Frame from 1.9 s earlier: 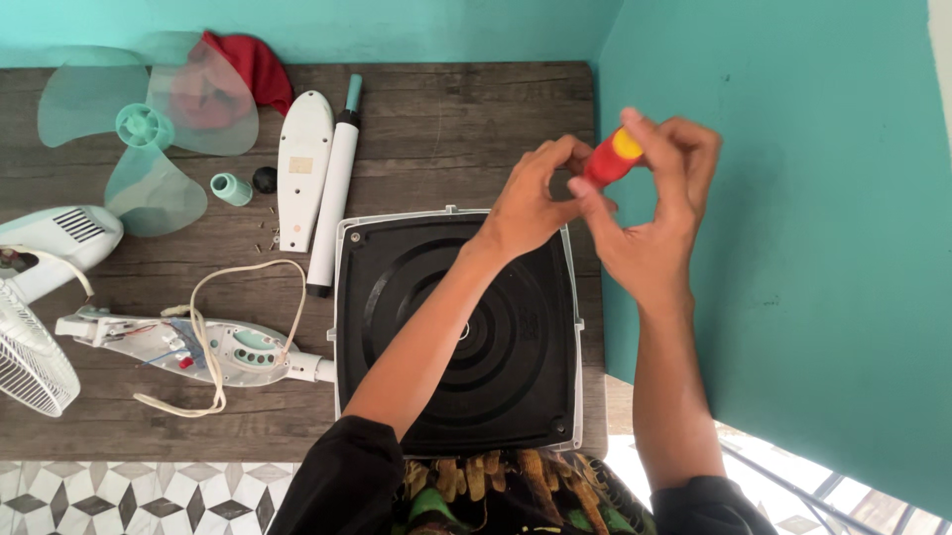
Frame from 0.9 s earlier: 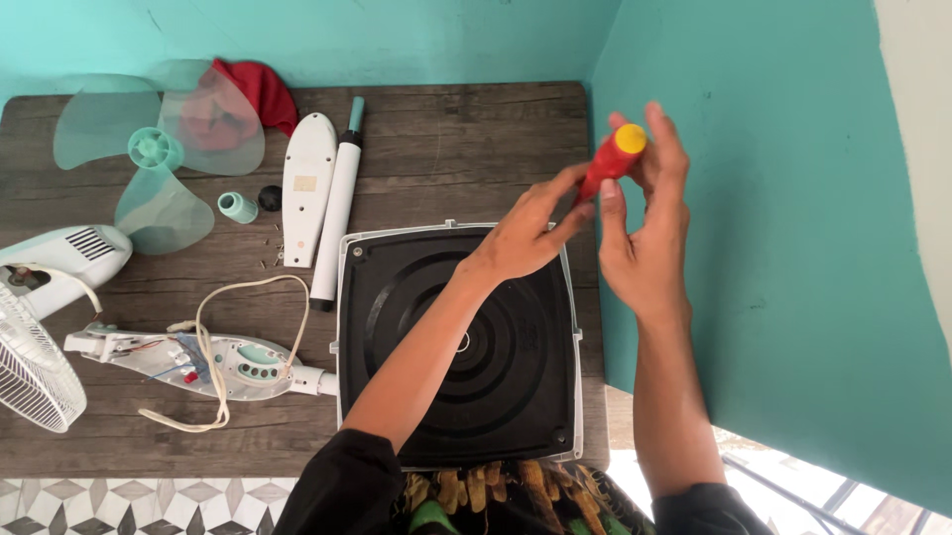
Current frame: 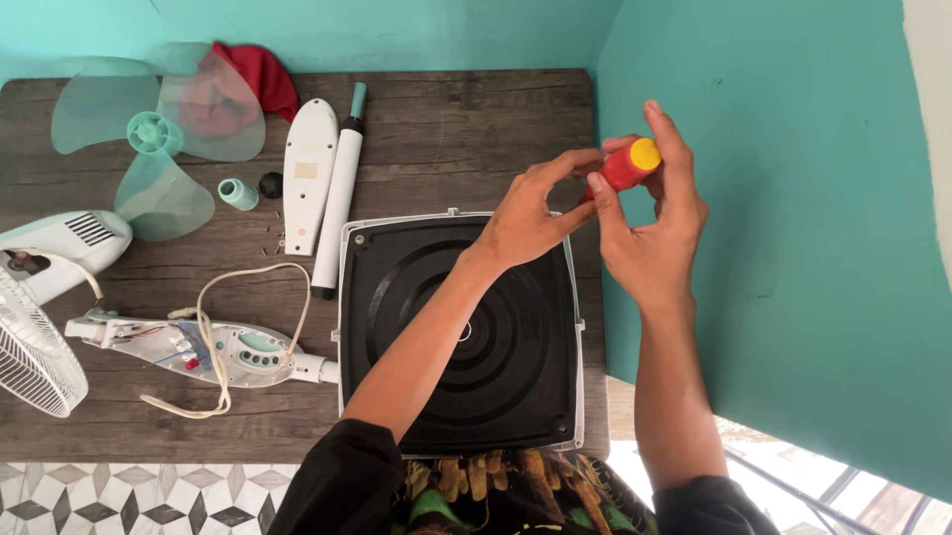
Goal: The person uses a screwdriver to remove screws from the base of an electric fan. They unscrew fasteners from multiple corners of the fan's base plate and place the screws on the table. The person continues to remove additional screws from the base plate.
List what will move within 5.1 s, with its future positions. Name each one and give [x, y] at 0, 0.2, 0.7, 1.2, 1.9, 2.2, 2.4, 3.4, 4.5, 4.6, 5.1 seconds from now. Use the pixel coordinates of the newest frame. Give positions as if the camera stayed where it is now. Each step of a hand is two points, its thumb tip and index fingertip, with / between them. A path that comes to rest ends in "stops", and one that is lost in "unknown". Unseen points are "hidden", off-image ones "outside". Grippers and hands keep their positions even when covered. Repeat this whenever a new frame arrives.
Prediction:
red screwdriver with yellow cap: [614, 172] [616, 173] [617, 175] [618, 175] [617, 177] [617, 180] [617, 179] [615, 179] [603, 170] [602, 166] [598, 152]
left hand: [601, 207]/[603, 154] [601, 210]/[605, 156] [602, 206]/[610, 167] [602, 208]/[611, 170] [603, 210]/[612, 173] [602, 211]/[613, 175] [603, 211]/[614, 175] [599, 213]/[610, 175] [595, 197]/[593, 171] [594, 204]/[594, 162] [582, 190]/[591, 150]
right hand: [594, 173]/[650, 113] [598, 173]/[652, 115] [600, 173]/[653, 116] [601, 174]/[654, 117] [599, 176]/[656, 116] [599, 176]/[657, 118] [599, 178]/[653, 119] [596, 179]/[646, 124] [586, 180]/[616, 125] [595, 164]/[617, 107] [609, 165]/[615, 114]

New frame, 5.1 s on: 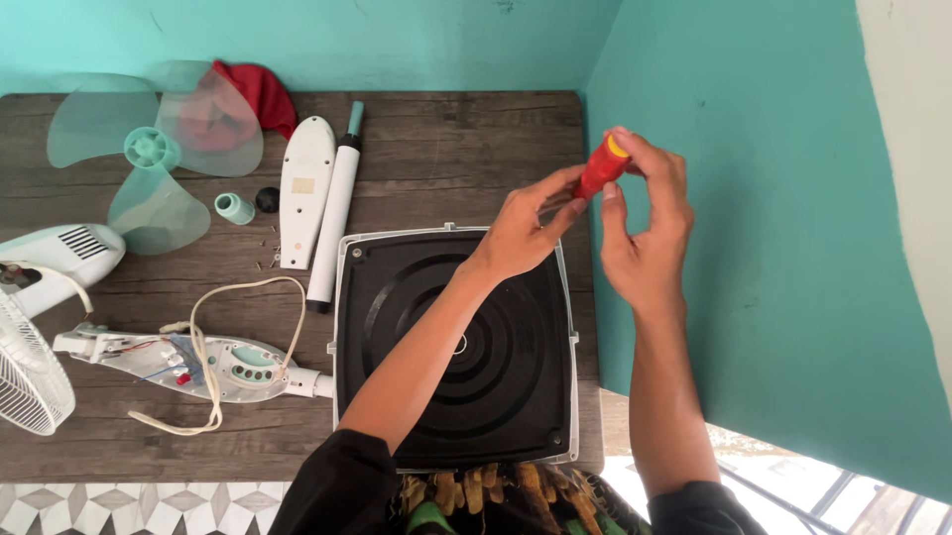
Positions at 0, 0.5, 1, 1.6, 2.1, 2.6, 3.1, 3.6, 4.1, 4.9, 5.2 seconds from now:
red screwdriver with yellow cap: [598, 169] [605, 172] [615, 184] [604, 184] [607, 183] [628, 198] [610, 189] [617, 184] [616, 194] [602, 190] [604, 188]
left hand: [582, 206]/[591, 167] [563, 220]/[542, 179] [554, 295]/[538, 239] [558, 322]/[547, 245] [553, 315]/[540, 244] [554, 315]/[545, 250] [554, 312]/[543, 246] [555, 311]/[542, 244] [556, 308]/[541, 245] [554, 301]/[541, 244] [554, 299]/[541, 243]
right hand: [609, 182]/[615, 133] [581, 184]/[625, 146] [612, 183]/[655, 152] [582, 190]/[621, 150] [613, 182]/[645, 145] [632, 196]/[681, 167] [611, 193]/[652, 166] [627, 185]/[678, 169] [617, 189]/[665, 165] [600, 191]/[643, 154] [613, 195]/[641, 158]

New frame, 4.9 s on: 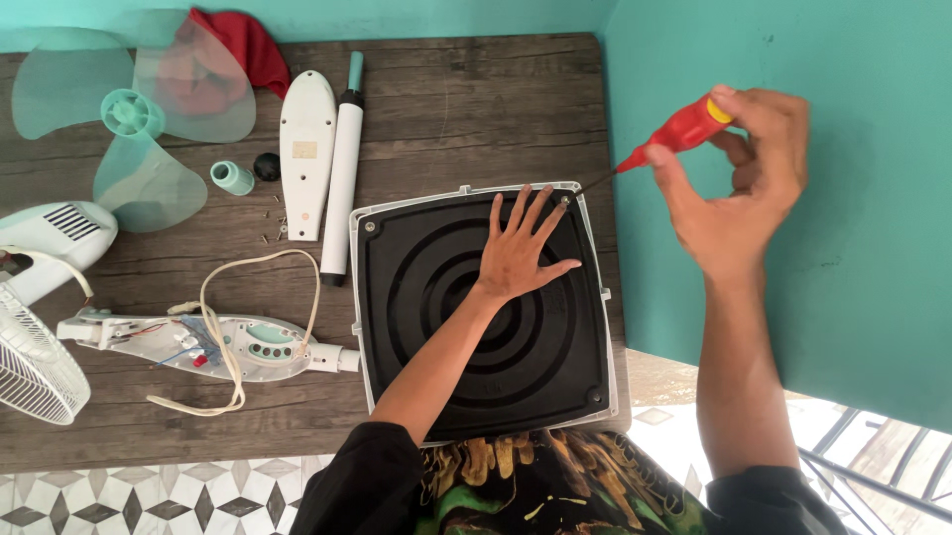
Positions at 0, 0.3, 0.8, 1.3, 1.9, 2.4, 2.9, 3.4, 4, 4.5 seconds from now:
right hand: [655, 145]/[715, 98] [670, 149]/[712, 104] [662, 142]/[713, 107] [663, 140]/[706, 100] [670, 127]/[724, 86] [686, 133]/[711, 82] [661, 137]/[703, 103] [655, 135]/[702, 78] [658, 153]/[702, 91] [669, 125]/[703, 90]

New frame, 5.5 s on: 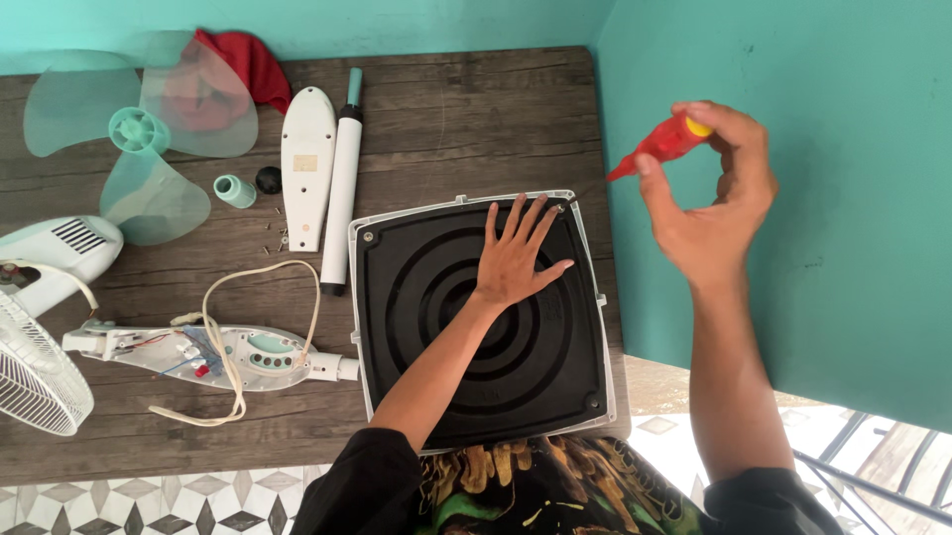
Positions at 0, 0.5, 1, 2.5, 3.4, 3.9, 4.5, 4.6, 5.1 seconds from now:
red screwdriver with yellow cap: [652, 150] [656, 155] [658, 146] [661, 157] [682, 287] [658, 263] [685, 263] stops
left hand: [571, 264]/[552, 208] [571, 264]/[553, 209] [574, 263]/[556, 207] [575, 262]/[558, 208] [574, 259]/[558, 205] [576, 262]/[559, 206] [561, 210]/[565, 204] stops
right hand: [654, 151]/[694, 113] [665, 137]/[693, 105] [665, 141]/[701, 90] [666, 147]/[697, 102] [712, 311]/[730, 290] [665, 283]/[693, 258] [703, 285]/[733, 266] [703, 285]/[731, 269] [709, 290]/[738, 271]

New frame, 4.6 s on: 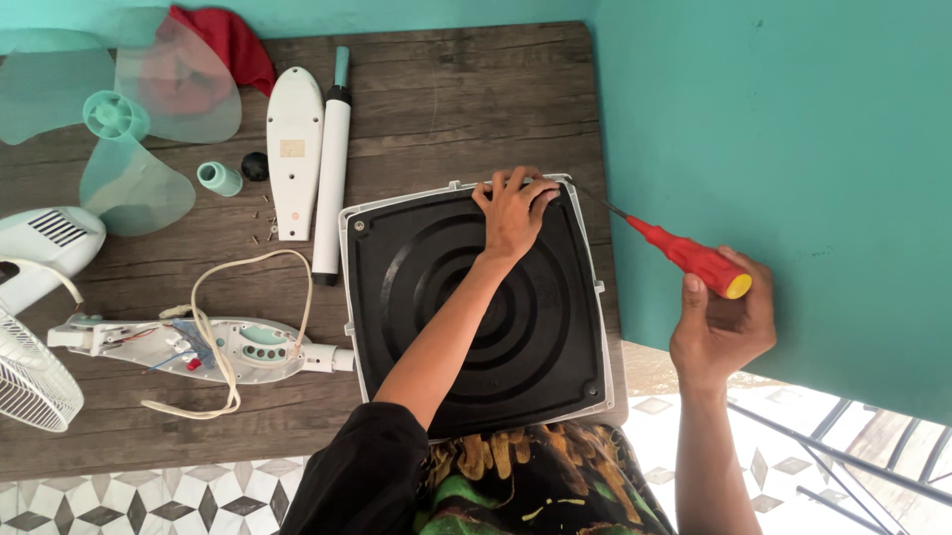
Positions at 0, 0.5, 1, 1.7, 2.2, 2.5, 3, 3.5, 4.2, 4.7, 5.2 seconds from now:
red screwdriver with yellow cap: [674, 248] [677, 253] [680, 259] [633, 269] [615, 277] [608, 277] [571, 298] [450, 308] [385, 247] [389, 229] [386, 228]
small metal screw: [553, 188] [551, 187] [537, 183] [462, 211] [425, 227] [417, 230] [394, 250] [297, 255] [225, 231] [273, 222] [282, 225]
small metal washer: [554, 192] [554, 192] [555, 190] [482, 211] [444, 239] [436, 240] [415, 257] [328, 265] [267, 238] [284, 220] [279, 216]
left hand: [551, 195]/[555, 191] [547, 193]/[549, 187] [535, 192]/[537, 185] [455, 215]/[459, 210] [417, 231]/[424, 225] [409, 235]/[416, 229] [392, 252]/[399, 244] [294, 258]/[308, 250] [218, 237]/[230, 229] [277, 223]/[283, 217] [285, 227]/[288, 223]
right hand: [692, 271]/[721, 254] [699, 276]/[729, 255] [703, 283]/[731, 264] [688, 300]/[698, 266] [683, 295]/[680, 270] [671, 301]/[670, 267] [631, 316]/[632, 289] [500, 329]/[504, 304] [426, 248]/[423, 244] [424, 229]/[427, 225] [419, 229]/[424, 226]

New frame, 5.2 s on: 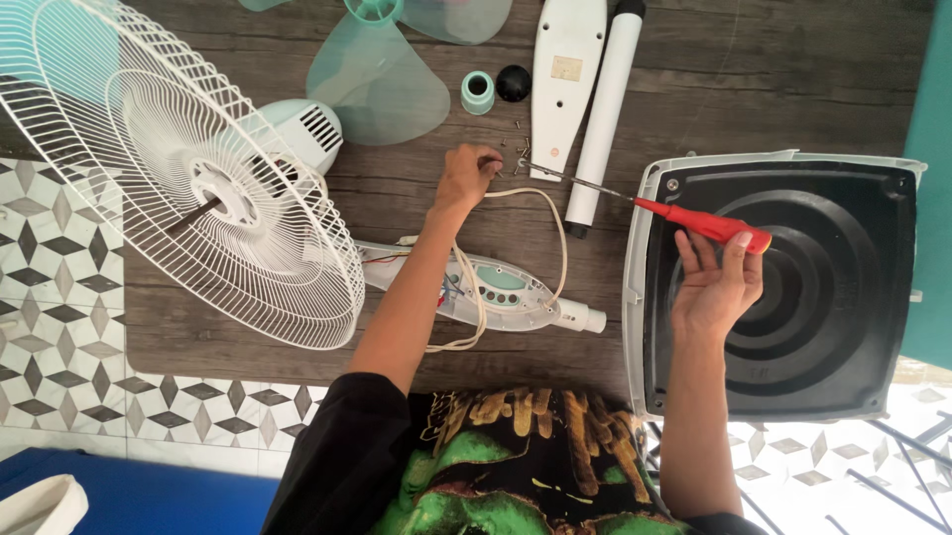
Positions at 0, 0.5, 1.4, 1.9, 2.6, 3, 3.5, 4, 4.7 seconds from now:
red screwdriver with yellow cap: [683, 217] [683, 218] [682, 220] [684, 221] [691, 224] [691, 223] [717, 262] [796, 346] [919, 389]
small metal washer: [522, 162] [525, 161] [524, 163] [520, 161] [511, 157] [496, 168] stops
left hand: [498, 166]/[499, 161] [495, 168]/[488, 165] [480, 167]/[486, 154] [497, 186]/[497, 170] [482, 179]/[512, 159] [474, 176]/[499, 168] [529, 203]/[530, 177] [600, 283]/[607, 272] [705, 295]/[705, 286]
right hand: [749, 236]/[733, 226] [748, 236]/[734, 226] [748, 239]/[732, 230] [750, 241]/[737, 231] [756, 244]/[744, 237] [758, 241]/[743, 233] [792, 289]/[775, 272] [879, 379]/[837, 346] outside/[938, 382]

